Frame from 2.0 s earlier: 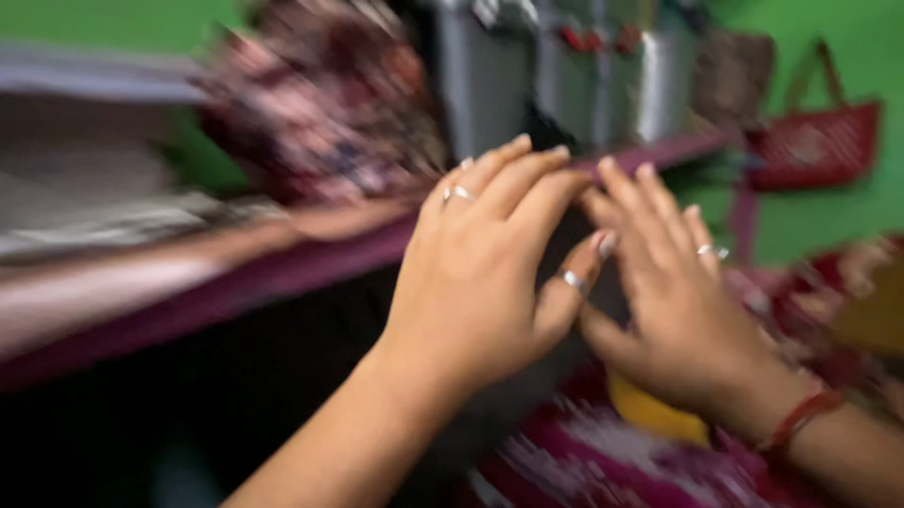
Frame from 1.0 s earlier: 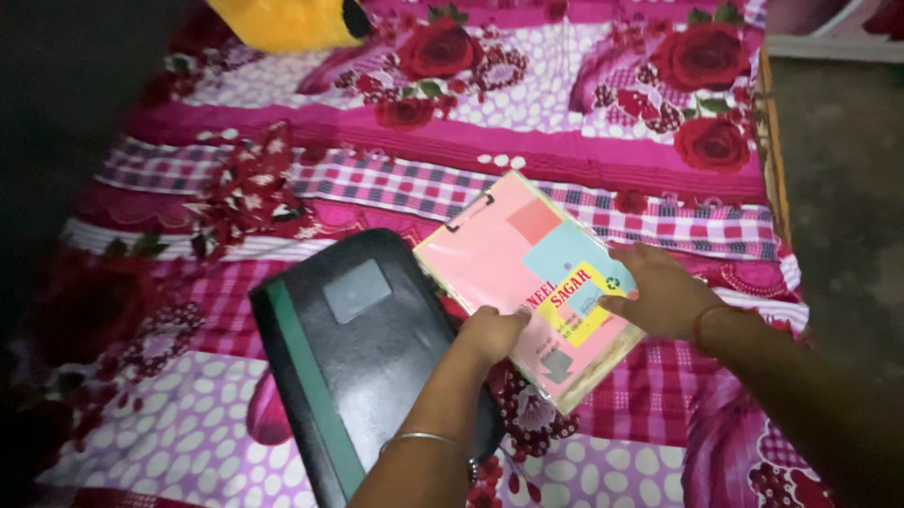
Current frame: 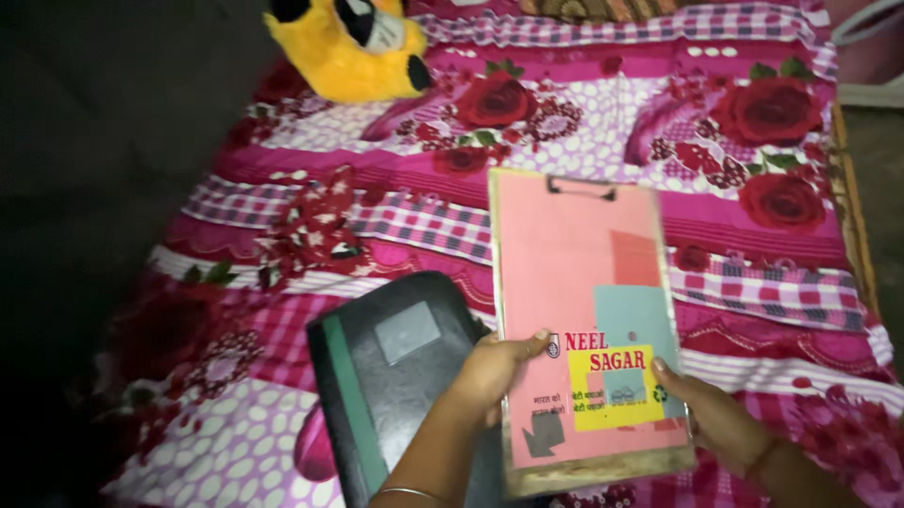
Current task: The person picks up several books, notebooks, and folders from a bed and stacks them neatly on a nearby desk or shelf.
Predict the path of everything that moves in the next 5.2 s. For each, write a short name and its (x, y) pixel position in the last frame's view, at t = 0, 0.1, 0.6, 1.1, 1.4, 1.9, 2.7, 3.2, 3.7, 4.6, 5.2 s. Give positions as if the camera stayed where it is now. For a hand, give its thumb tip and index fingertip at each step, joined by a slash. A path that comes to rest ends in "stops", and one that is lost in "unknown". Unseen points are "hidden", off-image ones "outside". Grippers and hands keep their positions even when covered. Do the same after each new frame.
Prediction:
pink clipboard in plastic wrap: (590, 332) (578, 298) (459, 92) hidden hidden hidden hidden hidden hidden hidden hidden
left hand: (545, 330)/(553, 333) (530, 320)/(538, 320) (318, 214)/(357, 205) unknown
right hand: (657, 367)/(640, 385) (649, 352)/(615, 361) (562, 224)/(521, 234) outside/(256, 2) unknown

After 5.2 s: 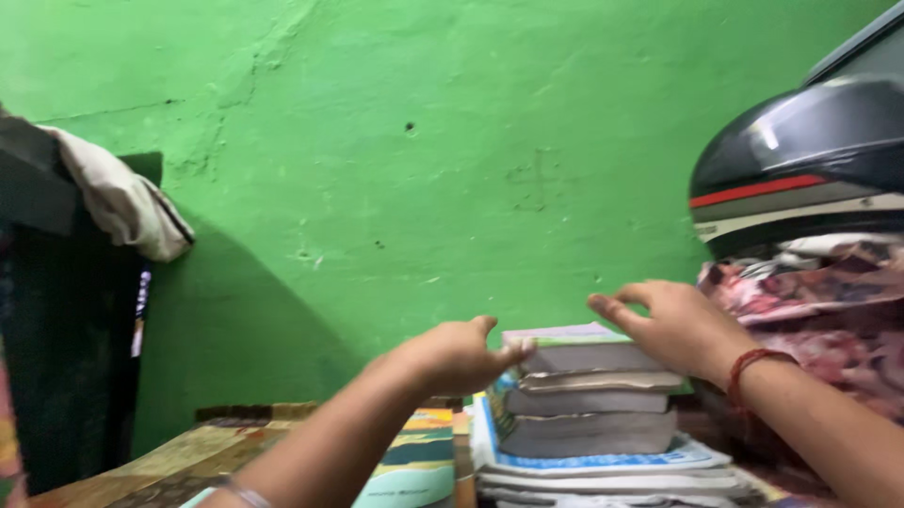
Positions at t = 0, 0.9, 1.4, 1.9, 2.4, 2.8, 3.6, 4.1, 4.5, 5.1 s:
thick green and pink book: (586, 349) (592, 343) (407, 382) (363, 433) stops
worn thin book with pink flower cover: (593, 380) (593, 380) (593, 380) (593, 380) (594, 353) (602, 347) (403, 422) (382, 405) stops
blue-covered book: (586, 401) (586, 401) (586, 401) (586, 401) (586, 401) (586, 401) (586, 401) (595, 367) (586, 367) (424, 392)
left hand: (528, 360)/(490, 320) (531, 324)/(548, 337) (330, 366)/(342, 373) (425, 380)/(388, 377) (570, 334)/(542, 368) (562, 361)/(534, 345) (337, 430)/(336, 424) (579, 350)/(538, 377) (531, 355)/(535, 340) (347, 379)/(350, 386)
right hand: (596, 310)/(612, 304) (642, 329)/(630, 345) (447, 368)/(454, 367) (522, 359)/(527, 325) (613, 342)/(637, 363) (605, 332)/(611, 302) (463, 424)/(461, 417) (620, 358)/(626, 375) (601, 382)/(604, 361) (438, 415)/(453, 390)

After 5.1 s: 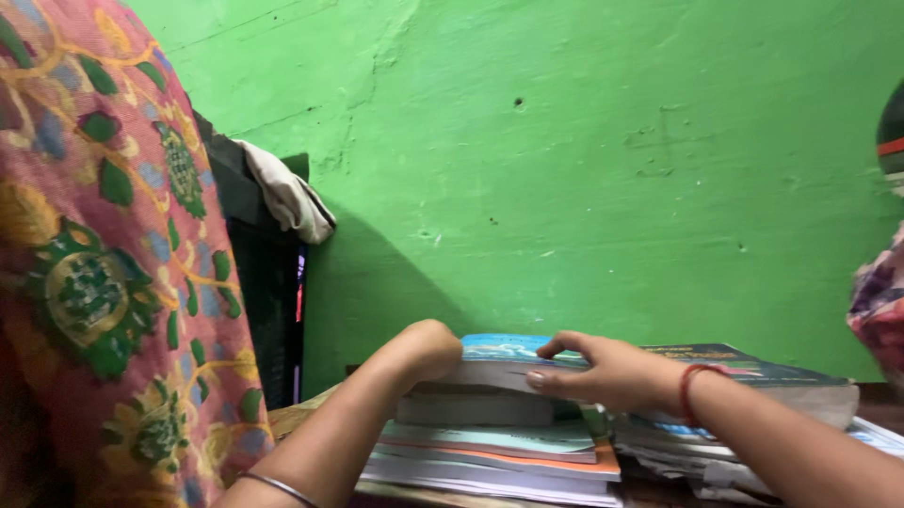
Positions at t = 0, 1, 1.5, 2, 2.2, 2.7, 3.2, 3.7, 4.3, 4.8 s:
blue-covered book: (516, 363) (483, 361) stops
thick dark-covered book: (749, 384) (643, 345) (661, 348) (548, 299) (488, 359) (475, 363) (541, 348) (509, 350) stops
left hand: (448, 351)/(451, 357) (642, 404)/(645, 362) (617, 380)/(626, 362) (501, 276)/(516, 249) (452, 343)/(474, 318) (402, 347)/(436, 311) (551, 384)/(537, 316) (558, 419)/(583, 320) (505, 393)/(581, 317) (548, 477)/(579, 325)
right hand: (530, 384)/(546, 365) (685, 406)/(658, 350) (720, 387)/(667, 334) (579, 275)/(563, 246) (534, 343)/(521, 305) (535, 371)/(509, 312) (717, 411)/(699, 363) (697, 417)/(692, 399) outside/(575, 434) (600, 497)/(581, 451)

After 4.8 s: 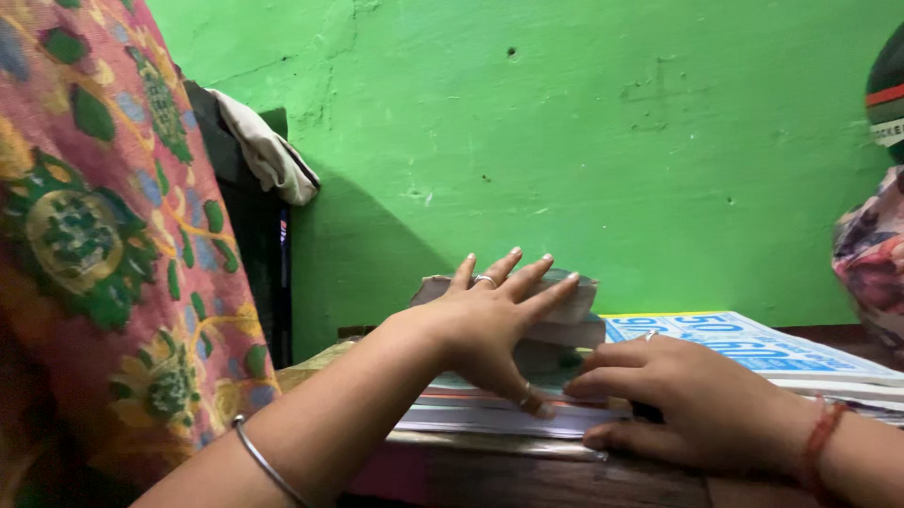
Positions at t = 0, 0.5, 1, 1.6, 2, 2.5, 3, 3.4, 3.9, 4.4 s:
pink clipboard in plastic wrap: (487, 444) (487, 444) (487, 444) (487, 444) (487, 444) (487, 444) (487, 444) (487, 444) (487, 444) (464, 393)
bundle of thin illustrated notebooks: (487, 409) (487, 409) (487, 409) (503, 363) (512, 320) (497, 379) (470, 350) (504, 291) (499, 257) (490, 280)
blue-covered book: (565, 333) (565, 333) (565, 333) (516, 281) (497, 261) (478, 312) (463, 296) (470, 271) (477, 243) (484, 219)
thick dark-covered book: (508, 296) (508, 296) (508, 296) (513, 273) (503, 239) (484, 284) (473, 268) (498, 222) (489, 173) (473, 198)
white papers with red lettering: hidden hidden hidden (481, 383) (481, 383) (481, 383) (481, 383) (481, 383) (481, 383) (464, 344)
left hand: (540, 428)/(573, 276) (512, 432)/(570, 312) (474, 408)/(539, 327) (478, 379)/(560, 306) (509, 379)/(519, 281) (455, 367)/(454, 367) (444, 376)/(468, 320) (453, 316)/(488, 217) (463, 264)/(483, 188) (437, 291)/(456, 221)
right hand: (593, 446)/(574, 402) (557, 459)/(560, 430) (545, 438)/(546, 415) (564, 385)/(536, 326) (551, 319)/(526, 282) (507, 340)/(511, 338) (502, 362)/(486, 335) (515, 283)/(506, 254) (637, 387)/(564, 366) (600, 384)/(544, 346)

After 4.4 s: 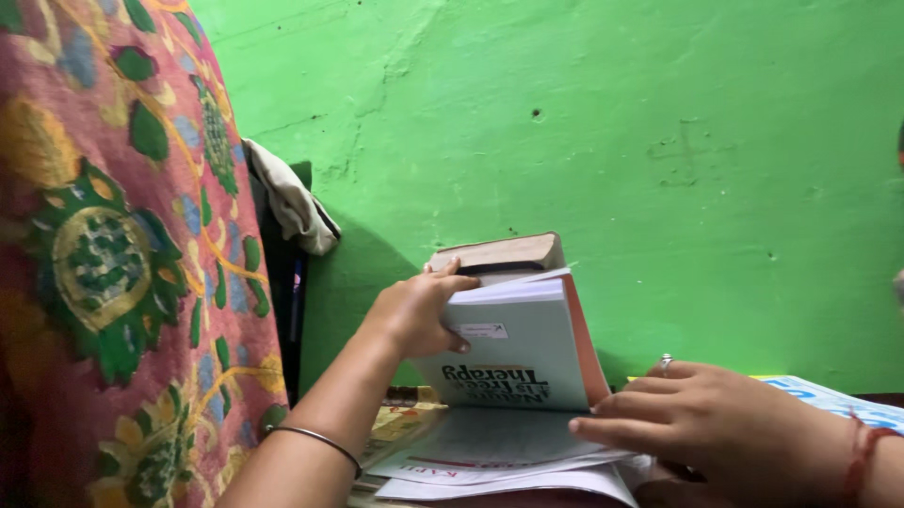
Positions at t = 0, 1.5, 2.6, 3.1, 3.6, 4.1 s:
pink clipboard in plastic wrap: (494, 500) (621, 417) (680, 194) (869, 54) (869, 353) (818, 424)
bundle of thin illustrated notebooks: (516, 346) hidden (507, 400) stops
blue-covered book: (508, 278) hidden hidden (561, 366) stops
thick dark-covered book: (497, 255) hidden hidden (549, 340) stops
white papers with red lettering: (501, 454) (633, 325) hidden hidden (861, 337) (815, 379)
left hand: (457, 354)/(478, 279) (458, 406)/(477, 365) (468, 261)/(473, 247) (586, 175)/(578, 163) (577, 301)/(593, 306) (690, 368)/(653, 373)
right hand: (648, 480)/(580, 429) (784, 367)/(748, 334) (882, 107)/(843, 88) outside outside outside/(901, 357)

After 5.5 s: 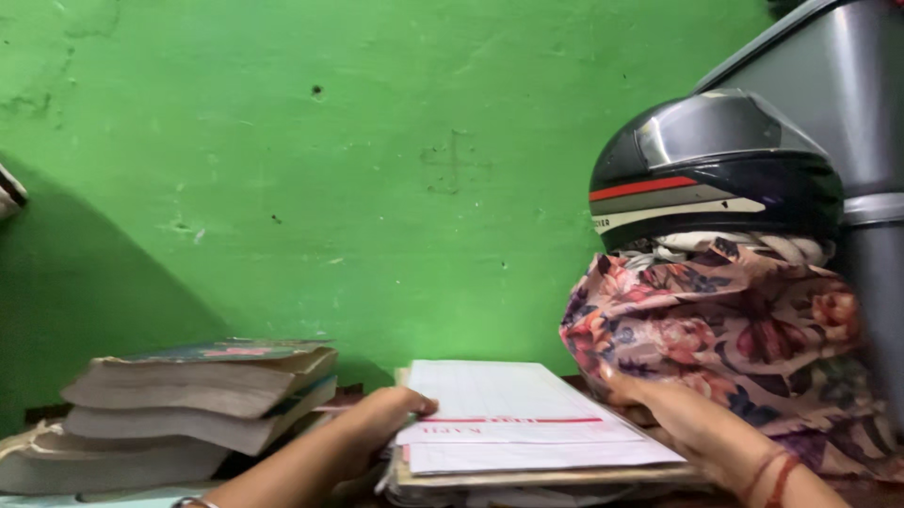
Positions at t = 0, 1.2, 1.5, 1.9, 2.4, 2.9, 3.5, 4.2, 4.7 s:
pink clipboard in plastic wrap: (537, 466) outside stops
bundle of thin illustrated notebooks: (127, 500) (127, 500) (127, 500) (127, 500) (127, 500) outside outside outside outside
white papers with red lettering: (523, 413) (477, 445) stops
left hand: (433, 401)/(440, 418) (445, 341)/(431, 342) (311, 310)/(277, 301) (212, 402)/(188, 367) outside/(168, 347) outside/(173, 352) outside/(154, 359) outside/(149, 367) outside/(147, 373)
right hand: (606, 369)/(599, 409) (554, 393)/(587, 393) (390, 360)/(410, 327) (221, 440)/(232, 381) outside outside outside outside outside

